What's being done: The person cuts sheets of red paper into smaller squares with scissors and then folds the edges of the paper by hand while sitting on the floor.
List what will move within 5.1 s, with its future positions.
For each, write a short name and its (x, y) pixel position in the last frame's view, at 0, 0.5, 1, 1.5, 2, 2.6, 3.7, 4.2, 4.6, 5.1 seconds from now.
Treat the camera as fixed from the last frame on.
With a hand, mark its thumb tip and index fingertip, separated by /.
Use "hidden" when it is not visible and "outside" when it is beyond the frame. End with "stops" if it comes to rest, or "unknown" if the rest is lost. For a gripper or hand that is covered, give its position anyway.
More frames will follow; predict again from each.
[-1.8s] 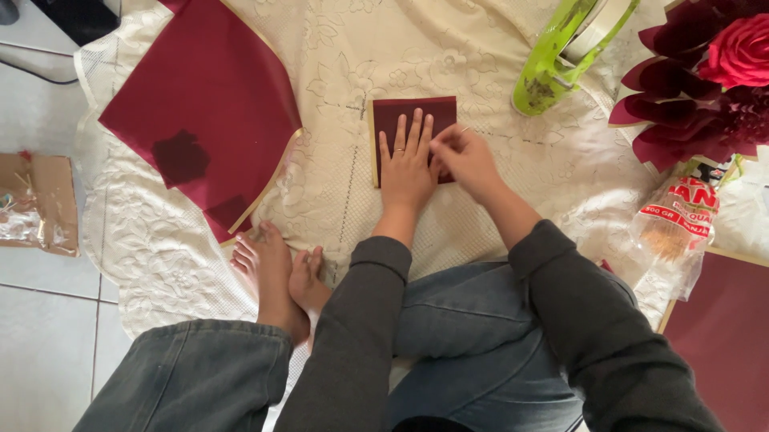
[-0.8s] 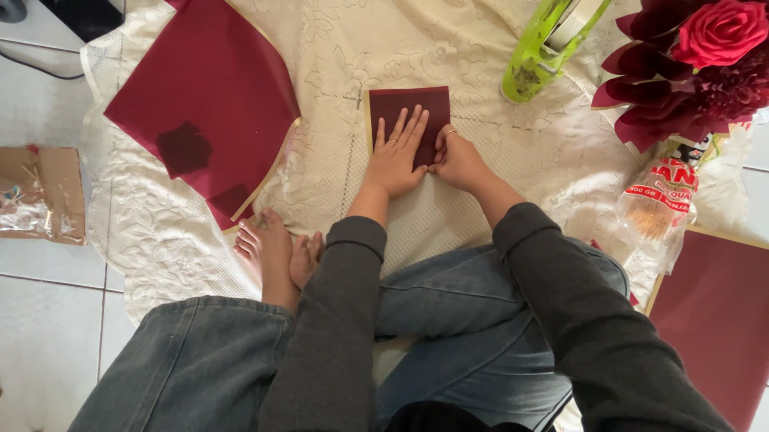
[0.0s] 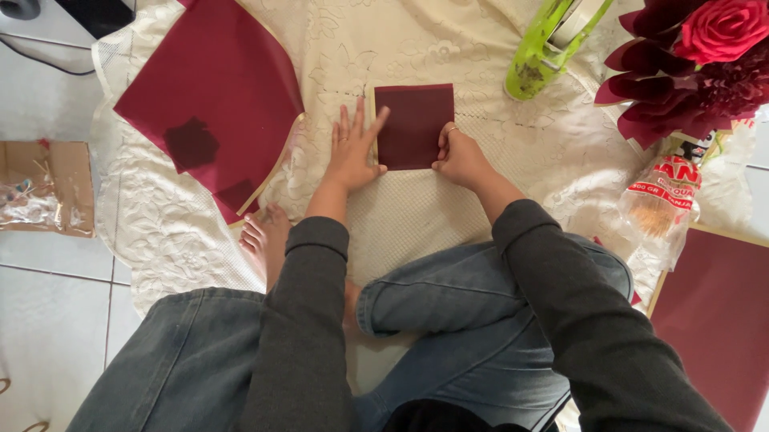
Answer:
small folded red paper: (413, 126) (413, 128) (430, 143) (438, 318) outside outside outside outside outside outside
black-handled scissors: hidden hidden hidden hidden (525, 337) (548, 346) outside outside outside outside
left hand: (389, 171)/(387, 108) (386, 171)/(395, 141) (424, 175)/(431, 136) (433, 288)/(423, 279) outside (390, 406)/outside outside outside outside outside
right hand: (433, 169)/(440, 147) (471, 161)/(471, 152) (449, 159)/(454, 159) (761, 399)/(758, 390) (524, 342)/(529, 336) (546, 352)/(545, 354) outside outside outside outside

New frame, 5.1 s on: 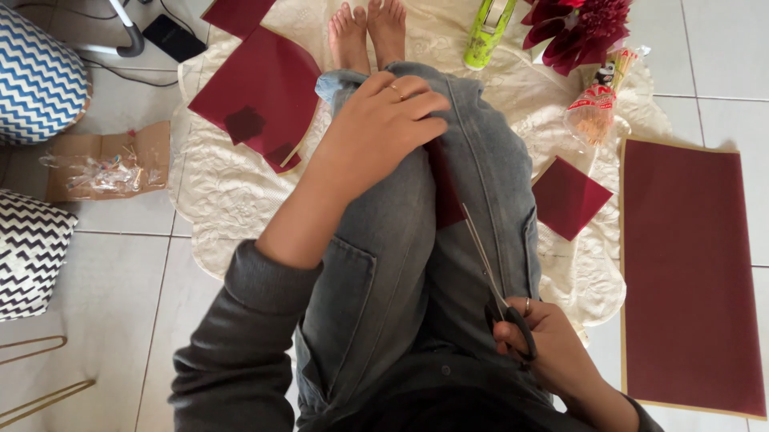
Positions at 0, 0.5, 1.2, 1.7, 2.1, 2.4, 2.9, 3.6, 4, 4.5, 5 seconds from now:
small folded red paper: (443, 180) (448, 177) (439, 155) (434, 154) stops
black-handled scissors: (495, 288) (497, 285) (500, 286) (500, 275) (497, 261) (495, 252) (500, 255) (523, 259) (515, 275) (511, 251) (518, 253)
left hand: (414, 114)/(429, 131) (435, 96)/(453, 101) (461, 203)/(443, 239) (454, 207)/(442, 237) (455, 205)/(442, 236) (451, 208)/(441, 236) (460, 207)/(442, 236) (466, 208)/(443, 235) (444, 203)/(435, 243) (433, 203)/(437, 242) (433, 204)/(437, 242)
right hand: (491, 325)/(506, 341) (491, 323)/(507, 344) (497, 324)/(513, 343) (499, 313)/(514, 333) (495, 296)/(514, 321) (495, 283)/(517, 310) (508, 287)/(517, 308) (532, 300)/(531, 321) (520, 314)/(520, 332) (519, 282)/(531, 302) (527, 288)/(538, 312)

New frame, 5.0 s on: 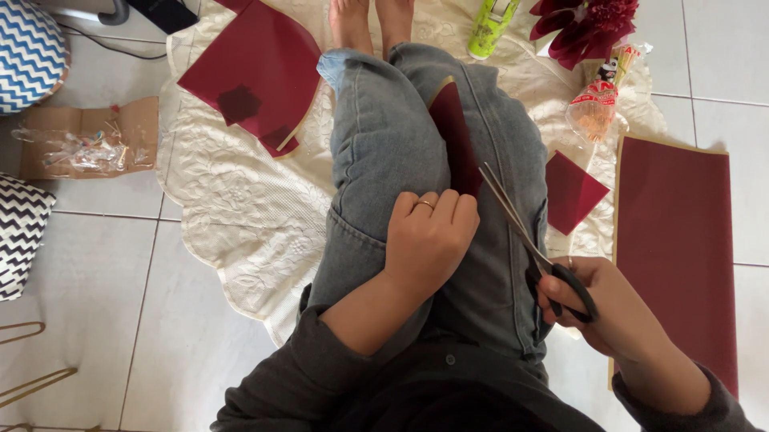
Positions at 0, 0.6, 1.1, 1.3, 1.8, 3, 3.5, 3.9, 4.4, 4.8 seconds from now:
small folded red paper: (455, 139) (453, 139) (454, 140) (451, 139) (451, 140) (453, 148) (453, 150) (452, 148) (457, 141) (477, 148)
black-handled scissors: (530, 246) (512, 227) (502, 233) (499, 230) (497, 216) (483, 178) (477, 168) (462, 153) (531, 99) (534, 164)
left hand: (453, 193)/(454, 232) (491, 200)/(460, 224) (468, 201)/(458, 220) (471, 201)/(459, 218) (473, 200)/(459, 214) (472, 199)/(461, 215) (473, 199)/(461, 216) (467, 197)/(464, 212) (448, 199)/(455, 229) (496, 212)/(480, 223)
right hand: (539, 281)/(548, 305) (523, 253)/(527, 282) (502, 264)/(514, 282) (497, 262)/(513, 280) (494, 247)/(513, 269) (488, 205)/(513, 222) (480, 195)/(506, 211) (470, 184)/(503, 205) (493, 157)/(517, 154) (508, 167)/(543, 166)

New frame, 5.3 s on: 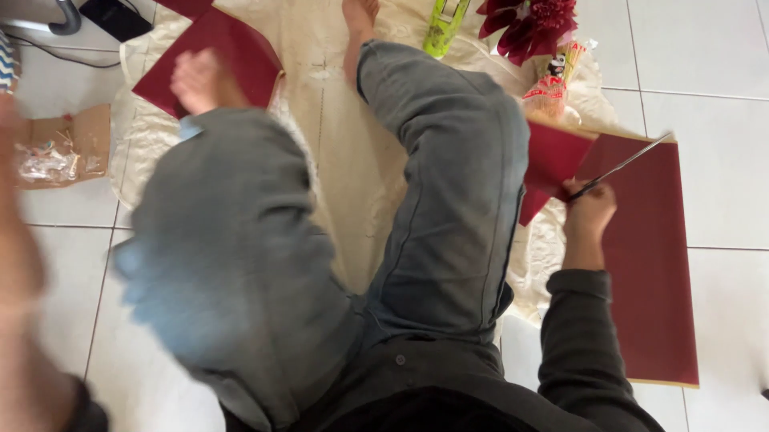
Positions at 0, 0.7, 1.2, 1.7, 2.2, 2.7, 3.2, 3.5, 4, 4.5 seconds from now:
small folded red paper: (552, 162) (553, 178) (554, 188) stops
black-handled scissors: (604, 178) (571, 45) (412, 86) (412, 80) (402, 50) stops
large red sheet with gold edge: (234, 62) (234, 62) (234, 62) (170, 15) (309, 43) (322, 106) (343, 126) (348, 134) (360, 109) (343, 93)
right hand: (562, 180)/(579, 183) (561, 51)/(561, 39) (420, 97)/(432, 95) (403, 72)/(410, 79) (382, 51)/(377, 51) (342, 110)/(346, 99) (368, 117)/(375, 116) (370, 113)/(383, 110) (383, 91)/(381, 84) (385, 96)/(388, 96)

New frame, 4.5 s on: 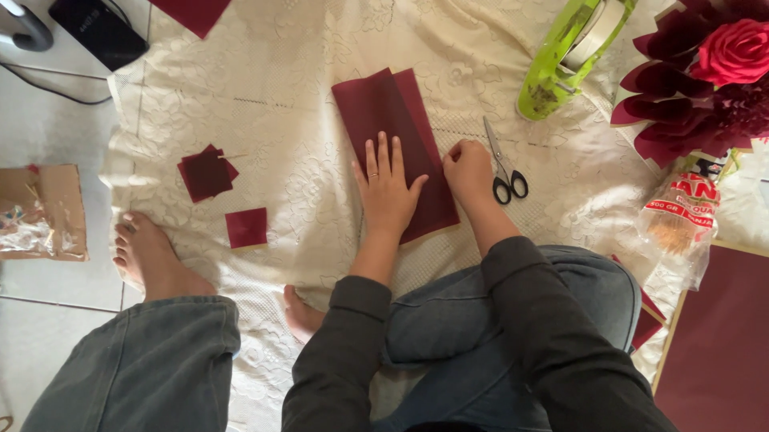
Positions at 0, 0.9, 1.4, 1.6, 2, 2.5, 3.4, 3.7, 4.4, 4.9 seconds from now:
left hand: (423, 176)/(395, 139) (408, 174)/(378, 144) (413, 177)/(388, 142) stops
right hand: (447, 156)/(451, 156) (452, 169)/(455, 153) (456, 162)/(463, 146) stops

